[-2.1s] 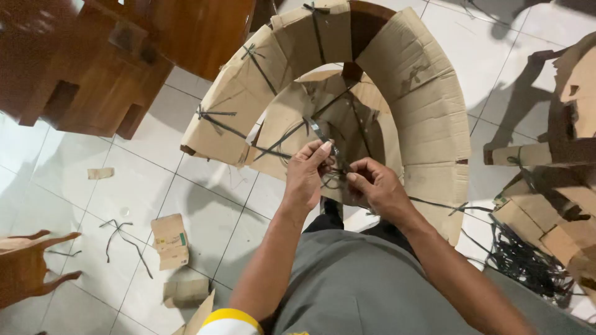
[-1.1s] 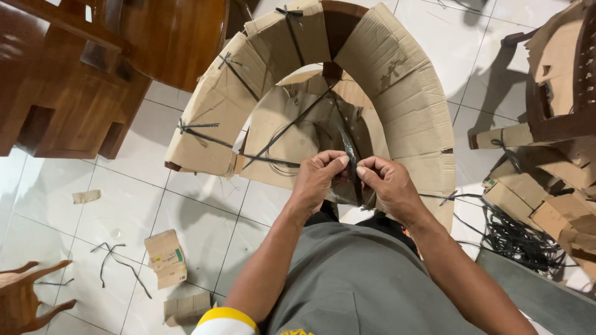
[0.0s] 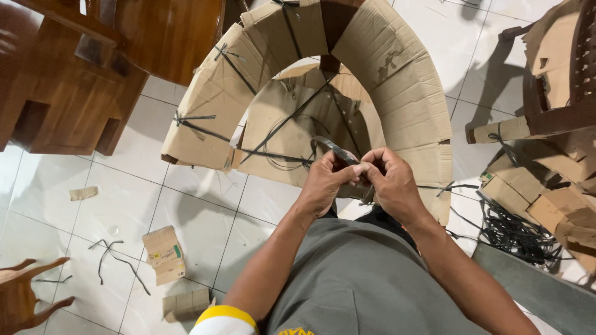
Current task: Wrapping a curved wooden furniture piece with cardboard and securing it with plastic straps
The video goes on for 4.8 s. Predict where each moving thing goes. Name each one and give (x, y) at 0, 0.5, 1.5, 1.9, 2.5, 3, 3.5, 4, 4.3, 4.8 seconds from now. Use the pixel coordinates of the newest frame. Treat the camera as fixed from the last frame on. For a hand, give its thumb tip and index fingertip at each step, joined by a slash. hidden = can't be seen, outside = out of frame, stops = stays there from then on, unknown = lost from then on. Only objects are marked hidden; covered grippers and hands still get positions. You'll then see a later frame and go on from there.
black plastic strap: (354, 161) (357, 160) (332, 157) (343, 163) (334, 174) (338, 163) (356, 164) stops
left hand: (363, 167)/(355, 159) (361, 165)/(353, 163) (318, 131)/(326, 129) (335, 144)/(343, 147) (309, 136)/(321, 145) (319, 135)/(331, 129) (351, 165)/(351, 162) (349, 167)/(349, 165) (350, 167)/(349, 165) (353, 173)/(354, 172)
right hand: (361, 164)/(361, 164) (360, 164)/(363, 159) (360, 191)/(354, 187) (356, 167)/(343, 170) (347, 190)/(337, 203) (345, 180)/(345, 185) (355, 169)/(353, 173) (358, 169)/(355, 175) (357, 171)/(354, 174) (356, 168)/(354, 168)

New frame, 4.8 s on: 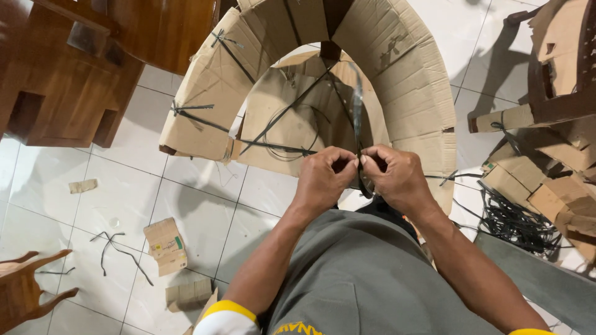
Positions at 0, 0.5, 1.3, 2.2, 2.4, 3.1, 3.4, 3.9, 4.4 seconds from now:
black plastic strap: (359, 156) (359, 158) (341, 154) (356, 160) (355, 162) (359, 163) stops
left hand: (355, 161)/(356, 160) (355, 160)/(356, 160) (325, 133)/(329, 136) (349, 154)/(354, 152) (351, 152)/(355, 149) (358, 153)/(359, 149) (359, 155)/(361, 150) (357, 165)/(360, 158) (357, 166)/(361, 167)
right hand: (359, 157)/(356, 157) (363, 162)/(357, 158) (355, 175)/(354, 174) (362, 171)/(358, 166) (360, 171)/(358, 168) (358, 173)/(359, 171) (360, 169)/(360, 170) (362, 166)/(363, 165) (363, 168)/(364, 167)

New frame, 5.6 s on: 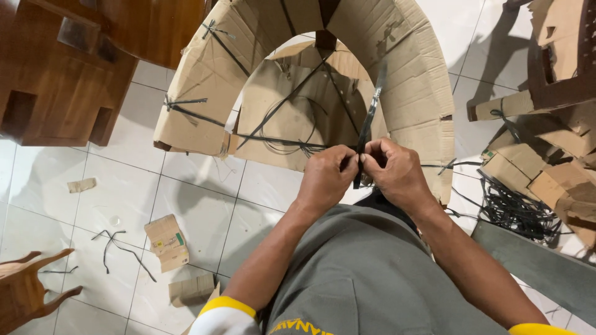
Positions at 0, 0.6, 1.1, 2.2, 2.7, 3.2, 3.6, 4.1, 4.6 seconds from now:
black plastic strap: (360, 156) (358, 151) (365, 150) (355, 139) (256, 167) (136, 226) (203, 158) (313, 143) (426, 124)
black plastic strap: hidden hidden hidden hidden (438, 141) (501, 116) (340, 100) (311, 112) (311, 112)
left hand: (356, 154)/(355, 158) (344, 150)/(348, 151) (359, 156)/(358, 153) (336, 137)/(344, 142) (204, 174)/(194, 166) (57, 246)/(66, 237) (199, 163)/(202, 162) (313, 142)/(314, 142) (339, 136)/(335, 145)
right hand: (358, 158)/(361, 155) (365, 156)/(365, 153) (363, 149)/(363, 149) (389, 137)/(384, 140) (538, 90)/(536, 104) (578, 63)/(574, 76) (342, 112)/(339, 110) (341, 124)/(341, 95) (565, 105)/(544, 120)

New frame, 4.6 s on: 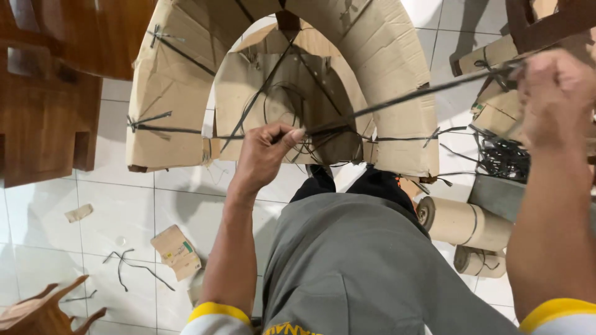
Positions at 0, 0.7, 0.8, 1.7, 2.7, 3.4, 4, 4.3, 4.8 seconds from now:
black plastic strap: (391, 102) (394, 145) (394, 143) (390, 75) (436, 35) (416, 44) (426, 47) (425, 49) (429, 57)
left hand: (302, 132)/(301, 141) (376, 145)/(371, 148) (398, 141)/(397, 142) (356, 89)/(361, 94) (338, 74)/(335, 83) (418, 31)/(414, 37) (421, 52)/(426, 51) (414, 64)/(420, 60) (422, 48)/(416, 63)
right hand: (534, 56)/(515, 75) (434, 142)/(453, 107) (395, 151)/(397, 133) (405, 72)/(403, 80) (463, 20)/(454, 39) (425, 47)/(420, 56) (429, 51)/(430, 55) (431, 36)/(434, 39) (442, 54)/(439, 56)

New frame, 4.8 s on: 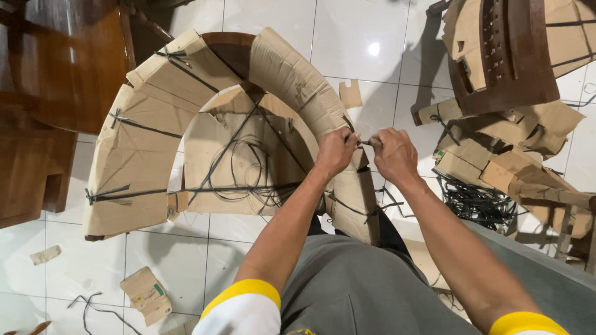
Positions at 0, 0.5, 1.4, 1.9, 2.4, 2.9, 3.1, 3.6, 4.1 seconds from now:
black plastic strap: (363, 142) (357, 135) (349, 142) (355, 142) (352, 139) (352, 140) (354, 144) (364, 138) (357, 135)
left hand: (357, 135)/(354, 145) (352, 133)/(349, 141) (338, 146)/(337, 128) (348, 151)/(347, 153) (338, 158)/(334, 162) (334, 139)/(337, 147) (334, 138)/(339, 149) (355, 129)/(358, 135) (352, 147)/(357, 140)
right hand: (373, 141)/(372, 142) (361, 143)/(363, 129) (359, 150)/(358, 151) (357, 145)/(356, 147) (363, 132)/(374, 143) (378, 119)/(374, 125) (378, 124)/(374, 131) (388, 128)/(384, 138) (368, 122)/(363, 131)

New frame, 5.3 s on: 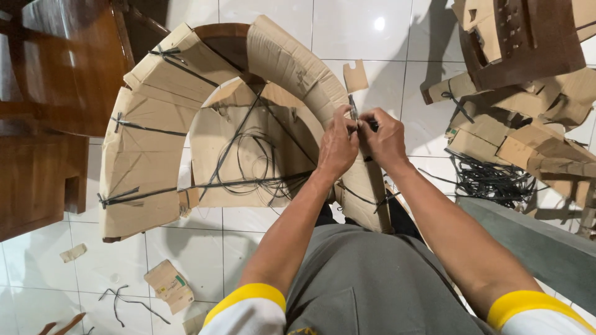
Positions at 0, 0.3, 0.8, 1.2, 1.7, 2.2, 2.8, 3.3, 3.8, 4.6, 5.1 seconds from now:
black plastic strap: (356, 123) (357, 124) (359, 124) (359, 126) (362, 129) (359, 130) (371, 129) (357, 130) stops
black plastic strap: (251, 154) (251, 154) (251, 154) (251, 154) (251, 154) (251, 154) (251, 154) (251, 154) (251, 154) (267, 168) (232, 146)
left hand: (355, 134)/(349, 106) (354, 134)/(352, 108) (359, 135)/(356, 130) (356, 132)/(353, 140) (353, 136)/(348, 141) (355, 142)/(352, 135) (366, 136)/(360, 136) (306, 194)/(303, 187) (274, 229)/(275, 236) (292, 179)/(281, 174) (233, 156)/(230, 147)
right hand: (360, 122)/(361, 119) (360, 131)/(359, 127) (361, 128)/(360, 130) (362, 127)/(361, 127) (370, 125)/(377, 130) (374, 127)/(378, 133) (387, 121)/(390, 129) (359, 154)/(373, 138) (366, 146)/(381, 142) stops

